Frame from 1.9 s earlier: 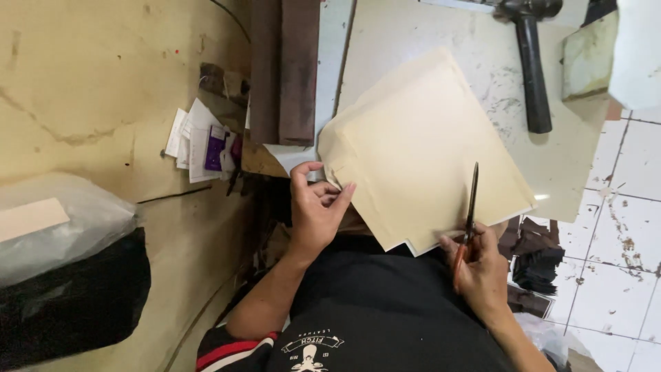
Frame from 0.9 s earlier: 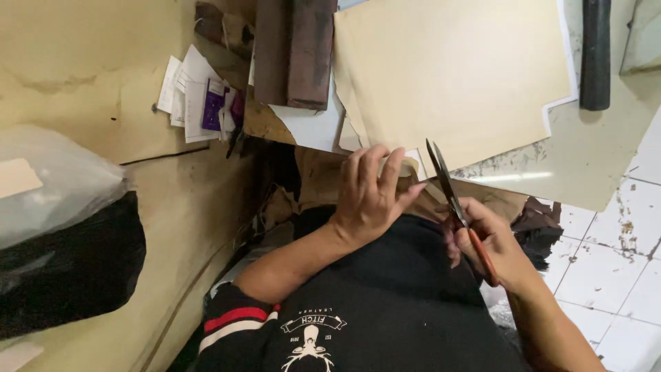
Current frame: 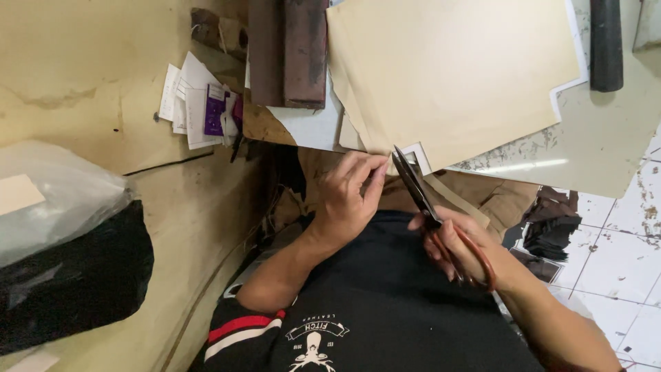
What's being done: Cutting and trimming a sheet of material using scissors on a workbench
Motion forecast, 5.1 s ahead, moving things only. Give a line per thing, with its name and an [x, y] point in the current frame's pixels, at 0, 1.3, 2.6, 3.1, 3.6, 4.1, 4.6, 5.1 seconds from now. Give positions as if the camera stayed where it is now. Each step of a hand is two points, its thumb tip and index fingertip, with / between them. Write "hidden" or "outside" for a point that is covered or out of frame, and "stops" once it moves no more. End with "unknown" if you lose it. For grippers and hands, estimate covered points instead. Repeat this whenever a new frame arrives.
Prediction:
scissors with red-brown handles: [432, 217] [426, 216] [431, 197] [430, 191] [431, 190] [437, 189] [434, 180] [434, 178]
cream sheet with white notched backing: [452, 72] [460, 73] [466, 66] [467, 59] [462, 60] [450, 58] [453, 53] [460, 56]
left hand: [385, 166]/[386, 159] [390, 173]/[387, 173] [393, 180]/[389, 181] [396, 183]/[389, 184] [399, 195]/[395, 198] [380, 137]/[374, 144] [385, 140]/[384, 135] [382, 142]/[382, 136]
right hand: [445, 217]/[413, 234] [429, 223]/[416, 245] [431, 211]/[423, 229] [429, 204]/[419, 219] [434, 209]/[424, 219] [437, 196]/[431, 219] [435, 192]/[417, 204] [430, 187]/[424, 201]

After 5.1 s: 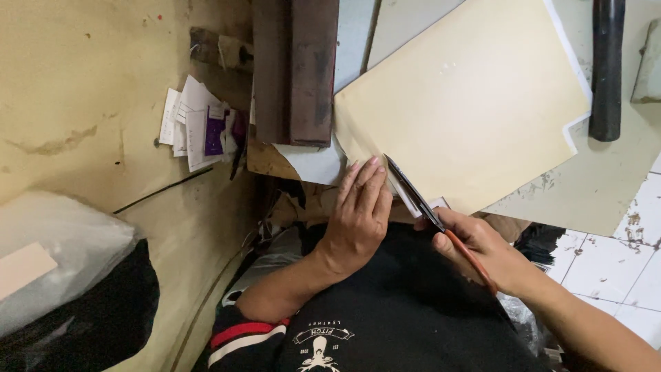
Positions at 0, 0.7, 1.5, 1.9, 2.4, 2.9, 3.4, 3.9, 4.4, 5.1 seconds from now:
scissors with red-brown handles: [435, 220] [430, 212] [426, 200] [425, 196] [421, 191] [451, 206] [439, 207] [427, 202] [424, 197] [418, 192]
cream sheet with white notched backing: [465, 109] [464, 102] [467, 97] [468, 94] [469, 96] [455, 103] [462, 101] [466, 95] stops
crumpled cream offcut strip: hidden hidden [352, 147] [353, 148] [354, 151] [372, 196] hidden hidden hidden hidden
left hand: [386, 186]/[386, 180] [387, 187]/[386, 186] [394, 193]/[389, 189] [389, 199]/[390, 197] [388, 205]/[390, 200] [368, 211]/[364, 206] [359, 157]/[359, 151] [359, 158]/[361, 148] [354, 157]/[358, 147] [353, 158]/[355, 151]
right hand: [431, 231]/[425, 241] [424, 222]/[422, 235] [419, 210]/[420, 225] [423, 213]/[404, 214] [416, 205]/[416, 218] [458, 222]/[444, 233] [445, 222]/[428, 229] [428, 215]/[422, 225] [424, 209]/[422, 222] [419, 206]/[412, 216]

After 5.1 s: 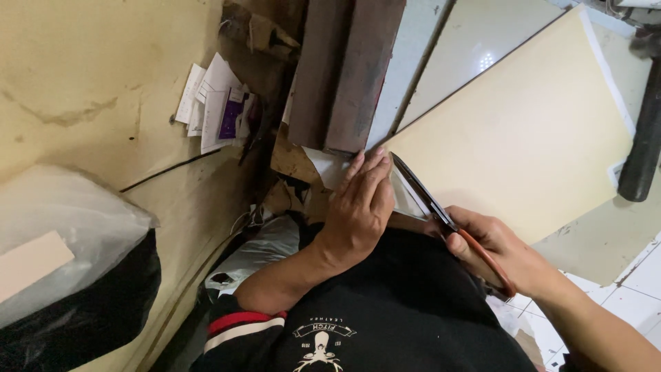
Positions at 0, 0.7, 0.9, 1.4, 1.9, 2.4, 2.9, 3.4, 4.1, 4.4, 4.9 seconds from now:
left hand: [387, 178]/[390, 171] [385, 177]/[387, 183] [377, 181]/[383, 188] [376, 167]/[377, 143] [379, 154]/[378, 144] [375, 152]/[378, 148] [375, 154]/[379, 142] [378, 156]/[377, 146] [371, 156]/[376, 143] [375, 142]/[372, 149] [378, 146]/[376, 144]
right hand: [448, 239]/[432, 243] [448, 231]/[428, 236] [454, 234]/[430, 243] [454, 229]/[429, 241] [452, 229]/[428, 239] [449, 229]/[425, 236] [448, 226]/[419, 233] [439, 230]/[429, 242] [452, 230]/[419, 239] [452, 228]/[417, 237] [456, 223]/[412, 233]

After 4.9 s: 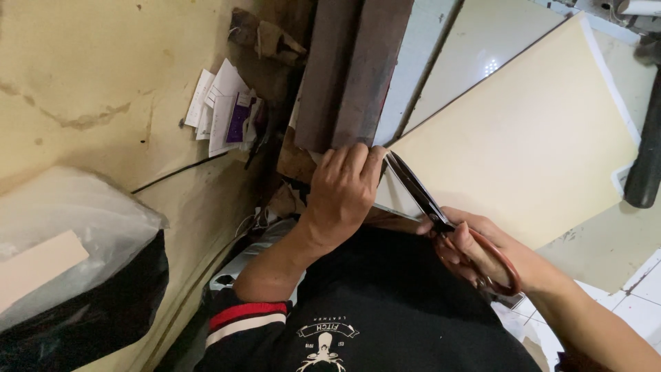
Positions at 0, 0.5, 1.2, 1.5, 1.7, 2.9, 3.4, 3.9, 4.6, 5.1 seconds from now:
scissors with red-brown handles: [440, 221] [442, 218] [440, 215] [440, 216] [440, 216] [477, 193] [499, 186] [500, 189] [492, 200] [541, 218]
cream sheet with white notched backing: [519, 137] [519, 137] [519, 135] [520, 135] [519, 136] [512, 154] [510, 160] [512, 162] [497, 162] [498, 167]
left hand: [382, 151]/[381, 149] [384, 158]/[381, 153] [383, 161]/[385, 150] [383, 161]/[385, 148] [382, 162]/[385, 149] [391, 194]/[392, 192] [432, 266]/[427, 261] [428, 258]/[431, 255] [447, 252]/[432, 264] [475, 266]/[465, 262]
right hand: [459, 228]/[415, 237] [463, 215]/[424, 239] [463, 213]/[421, 236] [457, 216]/[421, 236] [451, 222]/[426, 238] [454, 203]/[485, 188] [476, 197]/[504, 179] [480, 202]/[505, 184] [469, 214]/[500, 197] [505, 244]/[546, 218]

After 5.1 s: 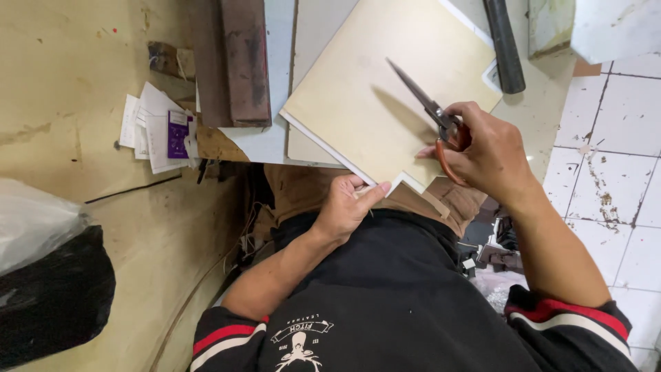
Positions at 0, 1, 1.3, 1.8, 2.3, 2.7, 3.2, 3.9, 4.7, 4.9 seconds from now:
scissors with red-brown handles: [440, 117] [448, 85] [462, 89] [464, 88] [471, 86] [471, 86] [471, 86] [471, 86] [476, 84] [478, 82]
cream sheet with white notched backing: [393, 88] [341, 75] [350, 73] [354, 76] stops
thin cream offcut strip: [435, 204] [435, 204] [435, 204] [435, 204] [425, 185] hidden hidden hidden hidden hidden
crumpled cream offcut strip: [364, 194] [351, 203] [359, 210] [358, 197] [356, 188] hidden hidden hidden hidden hidden
left hand: [398, 178]/[394, 181] [359, 164]/[337, 194] [375, 170]/[346, 192] [377, 193]/[376, 198] [383, 183]/[378, 185] [378, 185]/[370, 185] [377, 206]/[377, 198] [375, 174]/[380, 166] [340, 72]/[308, 32] [340, 54]/[293, 6]
right hand: [422, 153]/[446, 116] [420, 107]/[452, 83] [440, 110]/[470, 86] [454, 114]/[473, 88] [427, 212]/[443, 201] [422, 160]/[428, 152] [411, 212]/[414, 195] [404, 170]/[399, 162] [453, 134]/[473, 109] [459, 129]/[477, 101]

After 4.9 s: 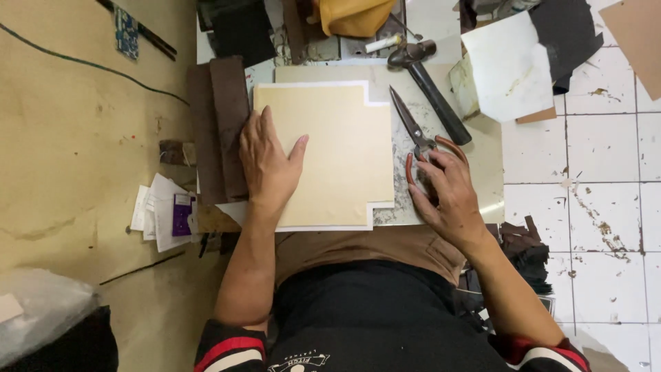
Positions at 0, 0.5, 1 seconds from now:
left hand: [306, 139]/[266, 111] [308, 145]/[266, 110] [287, 137]/[251, 116]
right hand: [410, 185]/[418, 162] [379, 84]/[379, 68] [375, 49]/[378, 55]

